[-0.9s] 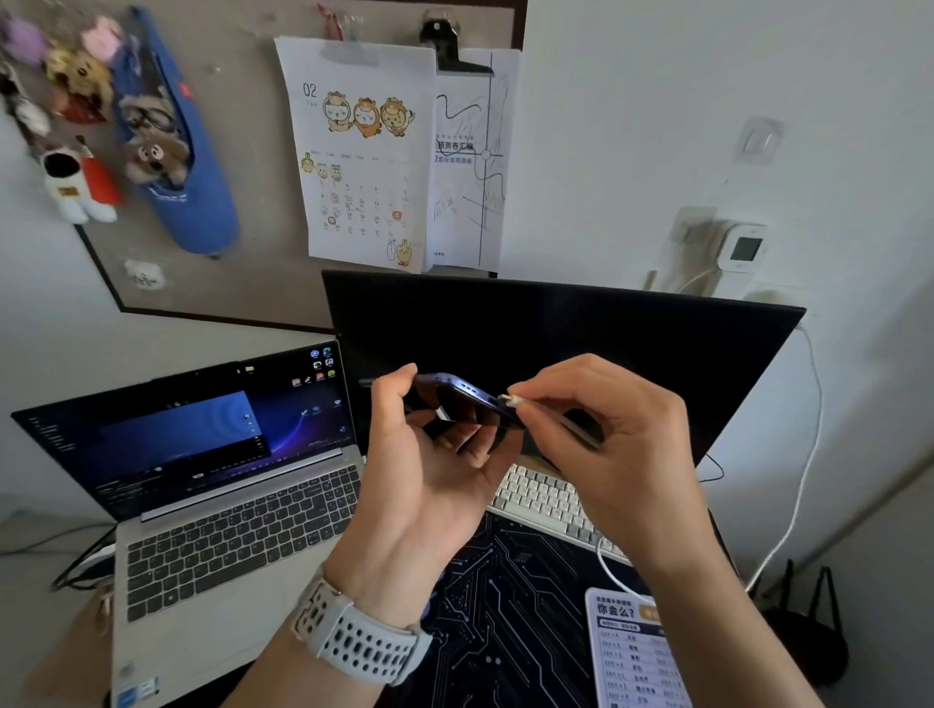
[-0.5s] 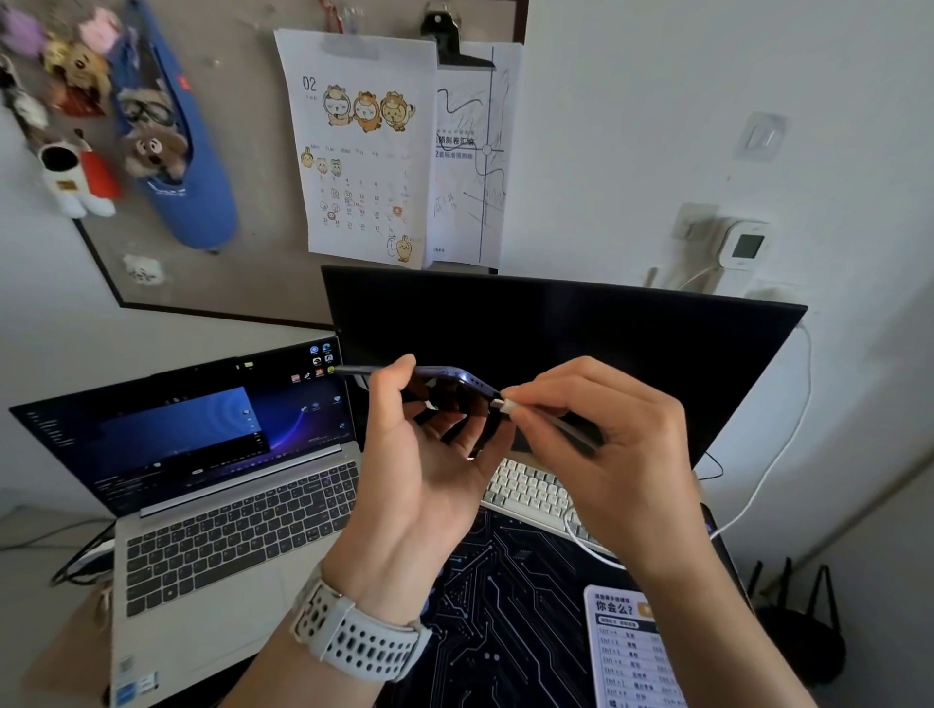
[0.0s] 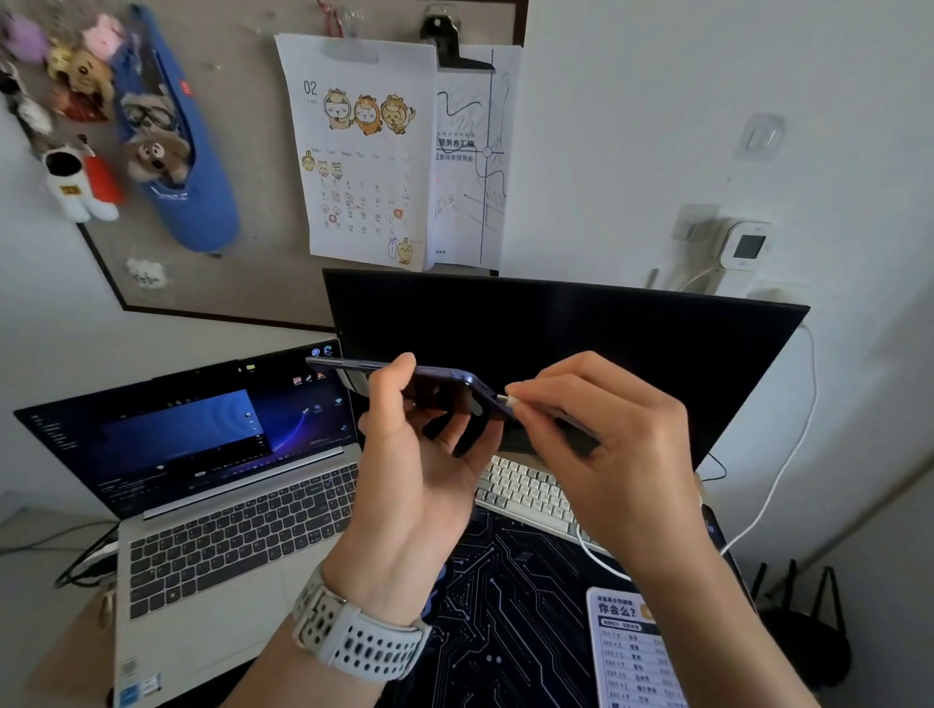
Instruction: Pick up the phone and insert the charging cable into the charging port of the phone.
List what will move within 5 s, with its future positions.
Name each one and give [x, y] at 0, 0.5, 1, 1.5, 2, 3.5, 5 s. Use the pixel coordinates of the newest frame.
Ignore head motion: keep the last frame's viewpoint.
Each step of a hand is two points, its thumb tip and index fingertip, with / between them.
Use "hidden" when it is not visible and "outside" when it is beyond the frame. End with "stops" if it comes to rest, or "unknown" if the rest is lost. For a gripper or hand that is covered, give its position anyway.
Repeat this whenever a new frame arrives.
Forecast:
blue smartphone: [423, 391] [397, 368] [410, 373] [457, 336] [520, 427] [524, 433] [537, 434]
white charging cable: [598, 561] [607, 571] [603, 566] [598, 572] [576, 628] [576, 618] [598, 623]
left hand: [418, 358]/[445, 374] [440, 356]/[407, 376] [456, 361]/[425, 376] [519, 364]/[435, 346] [501, 431]/[484, 387] [463, 386]/[492, 386] [504, 388]/[542, 389]
right hand: [522, 396]/[515, 391] [525, 400]/[518, 400] [537, 399]/[529, 405] [539, 391]/[524, 361] [563, 435]/[538, 418] [607, 408]/[557, 416] [555, 455]/[567, 422]

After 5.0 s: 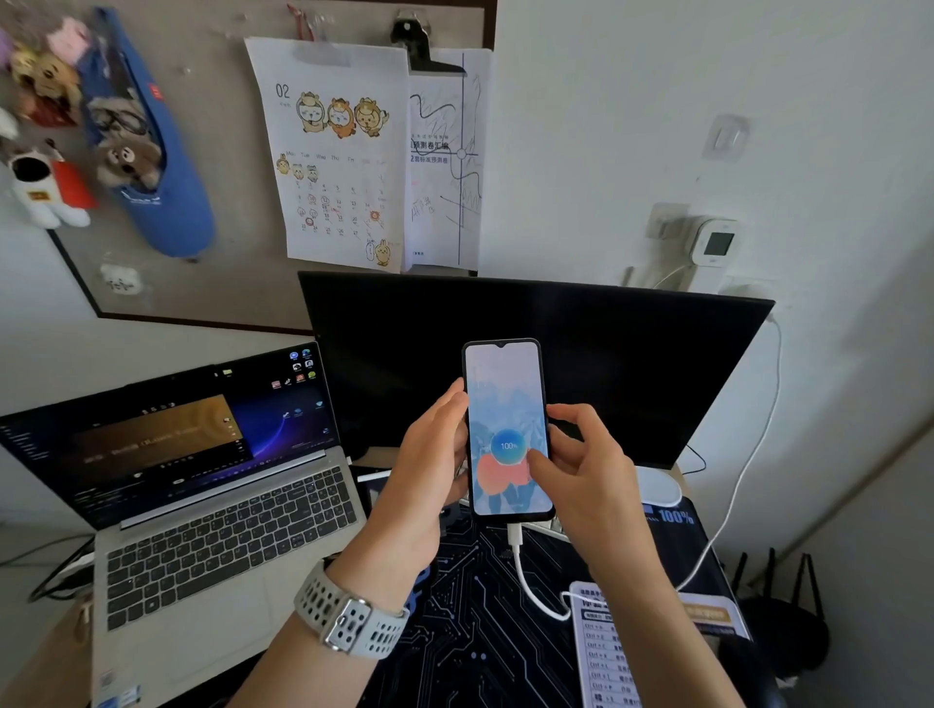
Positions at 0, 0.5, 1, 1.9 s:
blue smartphone: [508, 431] [496, 442] [471, 559] [454, 644]
white charging cable: [566, 613] [554, 613] [532, 688] [550, 702]
left hand: [474, 386]/[508, 385] [450, 396]/[478, 391] [445, 509]/[471, 523] [433, 605]/[432, 640]
right hand: [527, 450]/[538, 418] [522, 461]/[532, 427] [485, 574]/[492, 547] [465, 657]/[478, 646]

